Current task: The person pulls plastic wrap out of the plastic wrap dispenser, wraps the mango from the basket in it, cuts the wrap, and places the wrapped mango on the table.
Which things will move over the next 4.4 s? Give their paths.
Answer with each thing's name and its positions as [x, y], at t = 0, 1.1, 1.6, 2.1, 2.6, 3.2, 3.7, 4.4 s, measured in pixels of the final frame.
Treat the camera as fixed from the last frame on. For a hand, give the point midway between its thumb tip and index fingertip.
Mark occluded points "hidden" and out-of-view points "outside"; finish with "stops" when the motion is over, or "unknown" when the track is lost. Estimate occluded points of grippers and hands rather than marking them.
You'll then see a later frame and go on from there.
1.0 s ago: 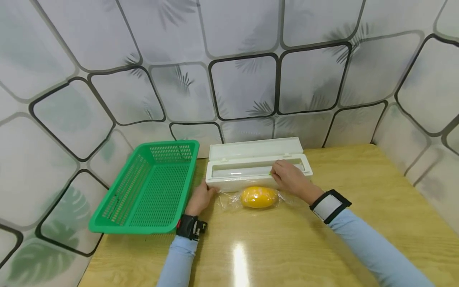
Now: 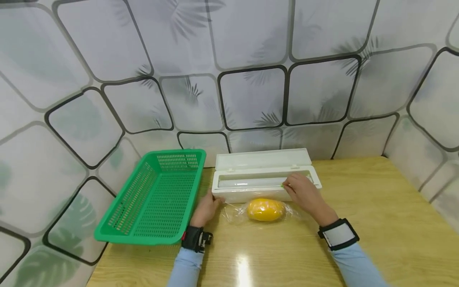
right hand: [284, 186] [285, 185] [288, 185] [291, 184] [292, 184] [296, 184] [302, 184] [306, 183]

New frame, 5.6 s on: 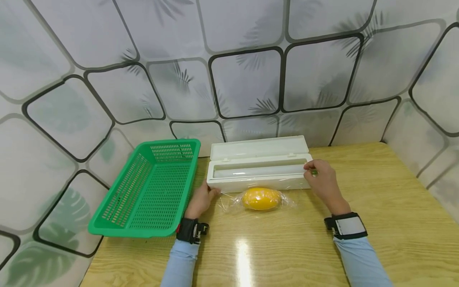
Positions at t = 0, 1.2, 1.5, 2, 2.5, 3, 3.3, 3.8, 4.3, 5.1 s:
yellow mango in clear plastic wrap: [262, 199] [259, 197] [258, 197] [262, 203] [262, 202] [268, 201] [270, 203] [269, 203] [269, 206] [263, 206]
left hand: [216, 184] [213, 181] [213, 184] [214, 188] [223, 186] [260, 197] [261, 195] [259, 195] [261, 206] [258, 206]
right hand: [307, 171] [262, 199] [261, 199] [264, 202] [265, 199] [264, 195] [265, 194] [264, 194] [265, 197] [265, 199]

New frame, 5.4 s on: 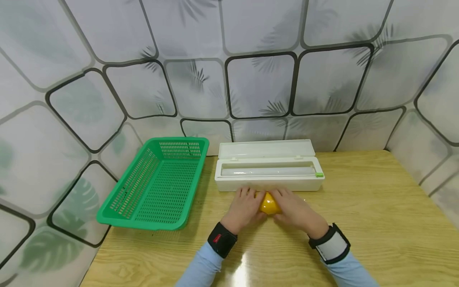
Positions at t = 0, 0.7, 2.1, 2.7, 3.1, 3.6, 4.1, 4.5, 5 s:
yellow mango in clear plastic wrap: [269, 203] [270, 199] [269, 201] [272, 199] [273, 198] [270, 196] [267, 195] [267, 193] [270, 191]
left hand: [264, 203] [264, 201] [261, 200] [263, 193] [262, 191] [259, 187] [254, 191] [261, 202] [265, 192]
right hand: [271, 204] [269, 199] [273, 198] [275, 201] [280, 205] [274, 206] [273, 194] [275, 185] [281, 190]

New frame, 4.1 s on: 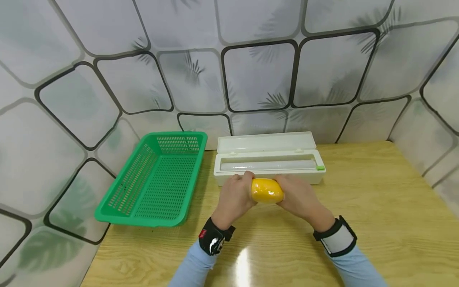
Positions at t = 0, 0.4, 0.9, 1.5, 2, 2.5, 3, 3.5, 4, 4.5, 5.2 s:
yellow mango in clear plastic wrap: [267, 191] [266, 189] [270, 187] [264, 183] [260, 196] [261, 202] [252, 192] [262, 204] [267, 211] [266, 195] [266, 197]
left hand: [254, 187] [261, 198] [265, 188] [257, 169] [253, 180] [253, 189] [248, 173] [257, 187] [262, 198] [254, 177] [264, 196]
right hand: [273, 189] [275, 181] [281, 185] [271, 186] [266, 206] [258, 217] [253, 196] [254, 208] [262, 221] [266, 203] [271, 190]

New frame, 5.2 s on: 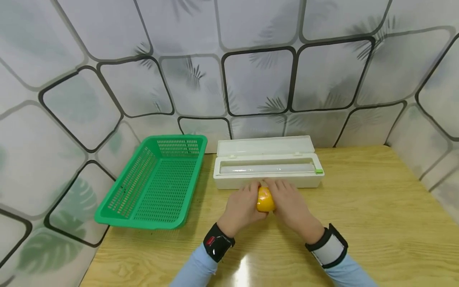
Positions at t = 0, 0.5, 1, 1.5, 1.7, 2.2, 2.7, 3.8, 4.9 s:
yellow mango in clear plastic wrap: [265, 199] [265, 188] [267, 188] [273, 193] [274, 194] [276, 201] [275, 206] [280, 195] [276, 191]
left hand: [263, 199] [258, 188] [262, 189] [269, 193] [274, 197] [279, 204] [283, 211] [276, 193] [277, 192]
right hand: [270, 193] [277, 184] [270, 182] [276, 174] [281, 173] [275, 177] [275, 185] [289, 173] [290, 174]

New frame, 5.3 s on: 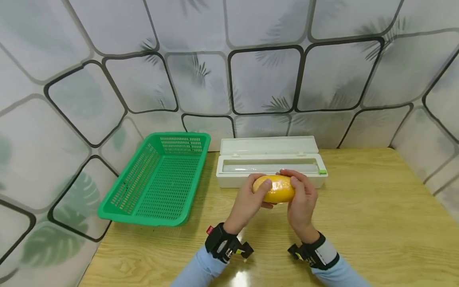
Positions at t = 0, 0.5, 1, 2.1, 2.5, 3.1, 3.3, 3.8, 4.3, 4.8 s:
yellow mango in clear plastic wrap: [275, 189] [272, 191] [273, 190] [271, 190] [272, 191] [269, 190] [269, 190] [271, 197] [270, 202] [271, 209]
left hand: [270, 179] [270, 182] [270, 180] [263, 175] [269, 190] [264, 190] [263, 190] [263, 196] [263, 202] [262, 208]
right hand: [289, 174] [278, 178] [281, 177] [280, 176] [279, 178] [273, 182] [273, 188] [276, 194] [276, 203] [277, 211]

